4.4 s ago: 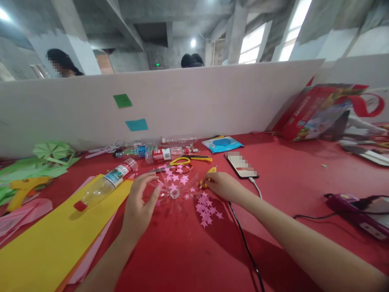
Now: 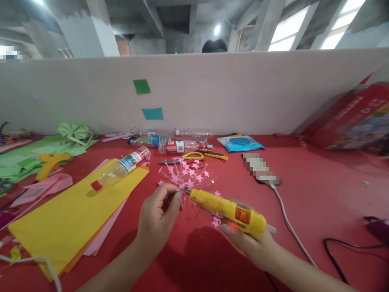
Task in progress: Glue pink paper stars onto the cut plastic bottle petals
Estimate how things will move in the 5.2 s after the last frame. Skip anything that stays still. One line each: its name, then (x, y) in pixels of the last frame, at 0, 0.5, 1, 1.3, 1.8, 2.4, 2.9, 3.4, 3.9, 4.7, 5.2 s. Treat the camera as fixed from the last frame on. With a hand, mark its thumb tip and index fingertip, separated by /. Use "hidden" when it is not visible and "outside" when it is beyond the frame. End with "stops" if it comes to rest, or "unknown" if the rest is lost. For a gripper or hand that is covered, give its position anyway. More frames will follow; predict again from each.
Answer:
yellow hot glue gun: (227, 210) (226, 210) (228, 209) (235, 170) (225, 179) stops
pink paper star: (181, 190) (180, 189) (187, 194) (191, 197) (201, 213) (205, 211) (196, 208) (197, 207) (197, 207) (197, 205) (197, 202)
left hand: (179, 194)/(179, 201) (179, 193)/(179, 201) (181, 203)/(184, 204) (188, 199)/(188, 210) (200, 212)/(195, 223) (189, 204)/(190, 202) (188, 208)/(196, 202) (189, 207)/(196, 204) (190, 206)/(196, 205) (190, 204)/(194, 205) (190, 201)/(194, 202)
right hand: (218, 221)/(217, 217) (217, 221)/(219, 224) (218, 218)/(222, 220) (232, 182)/(234, 180) (221, 202)/(214, 199) (213, 212)/(210, 217) (206, 208)/(203, 215) (206, 206)/(202, 212) (203, 206)/(201, 208) (202, 204)/(200, 207) (204, 203)/(198, 202)

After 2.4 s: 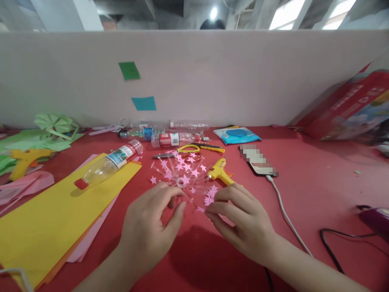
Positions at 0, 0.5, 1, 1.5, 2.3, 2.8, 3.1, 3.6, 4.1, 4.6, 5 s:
pink paper star: (201, 209) (191, 207) (192, 206) (193, 205) (193, 202) (192, 200) (191, 198) (191, 196) (193, 198) stops
right hand: (210, 210)/(207, 216) (203, 205)/(199, 212) (202, 203)/(199, 210) (199, 203)/(197, 206) (198, 201)/(196, 204) (200, 200)/(194, 199) (200, 200)/(194, 200) (200, 200)/(194, 198) (199, 201)/(195, 202) (197, 200)/(195, 202) (197, 198)/(195, 202)

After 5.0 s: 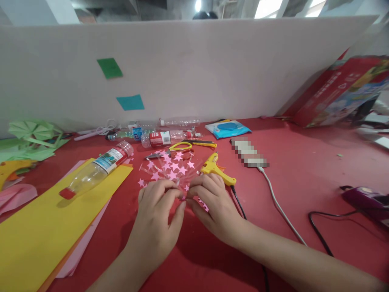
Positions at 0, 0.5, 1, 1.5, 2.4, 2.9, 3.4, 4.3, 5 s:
left hand: (179, 201)/(182, 197) (178, 199)/(181, 199) (158, 181)/(159, 173) (154, 173)/(151, 157) (155, 175)/(152, 161) (146, 185)/(144, 176) (199, 227)/(194, 240) (202, 227)/(194, 239) (205, 226)/(205, 235)
right hand: (189, 196)/(188, 200) (190, 199)/(185, 198) (187, 207)/(180, 203) (182, 196)/(179, 193) (194, 195)/(191, 187) (215, 193)/(217, 195) (213, 191)/(218, 195) (214, 183)/(213, 188) (206, 202)/(211, 211)

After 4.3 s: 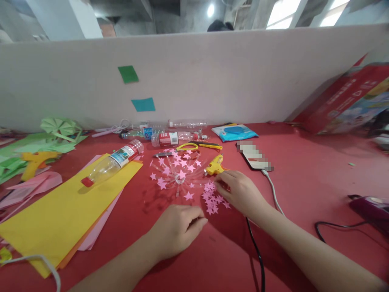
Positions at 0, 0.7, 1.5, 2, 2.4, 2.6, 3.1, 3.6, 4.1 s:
pink paper star: hidden (210, 200) (193, 205) (150, 165) (152, 165) (149, 163) (152, 164) (153, 163) (146, 162)
left hand: (204, 220)/(197, 230) (207, 219)/(206, 227) (186, 207)/(187, 223) (150, 168)/(153, 178) (152, 168)/(155, 180) (149, 166)/(153, 178) (153, 165)/(156, 176) (154, 165)/(156, 176) (146, 167)/(149, 179)
right hand: (217, 182)/(216, 186) (209, 197)/(213, 205) (220, 175)/(223, 171) (222, 175)/(223, 172) (221, 171)/(216, 168) (193, 203)/(188, 206) (163, 190)/(171, 188) (166, 193)/(172, 192) (224, 169)/(225, 166)

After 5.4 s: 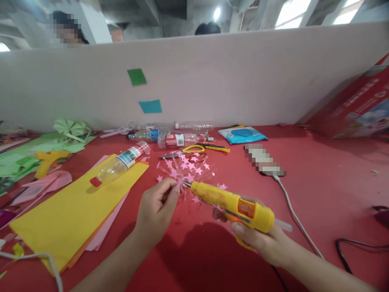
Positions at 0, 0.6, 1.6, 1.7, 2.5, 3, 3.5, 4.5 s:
yellow hot glue gun: (232, 205) (231, 206) (230, 206) (231, 206) (254, 161) (231, 175) stops
pink paper star: (180, 184) (181, 186) (181, 185) (181, 185) (181, 184) (191, 197) (198, 218) (186, 203)
left hand: (178, 187)/(178, 198) (179, 189)/(180, 201) (180, 188)/(180, 200) (179, 189)/(180, 201) (177, 189)/(177, 202) (187, 199)/(182, 214) (195, 219)/(189, 228) (179, 200)/(187, 201)
right hand: (226, 220)/(220, 220) (227, 219)/(231, 232) (221, 221)/(241, 233) (221, 222)/(242, 234) (241, 172)/(239, 172) (229, 175)/(227, 172) (211, 221)/(204, 223) (194, 206)/(193, 212)

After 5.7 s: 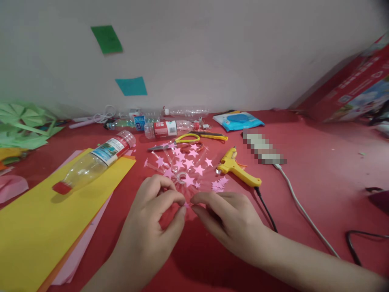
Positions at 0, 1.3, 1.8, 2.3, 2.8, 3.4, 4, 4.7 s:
left hand: (178, 203)/(184, 209) (174, 190)/(176, 195) (172, 186)/(174, 191) (168, 189)/(175, 184) (171, 187)/(173, 190) (159, 184)/(166, 181) (136, 177)/(139, 182) (169, 195)/(165, 178)
right hand: (197, 206)/(194, 207) (202, 211)/(193, 210) (204, 207)/(195, 205) (212, 195)/(202, 196) (209, 199)/(201, 200) (206, 202)/(200, 204) (217, 197)/(207, 200) (225, 195)/(216, 198)

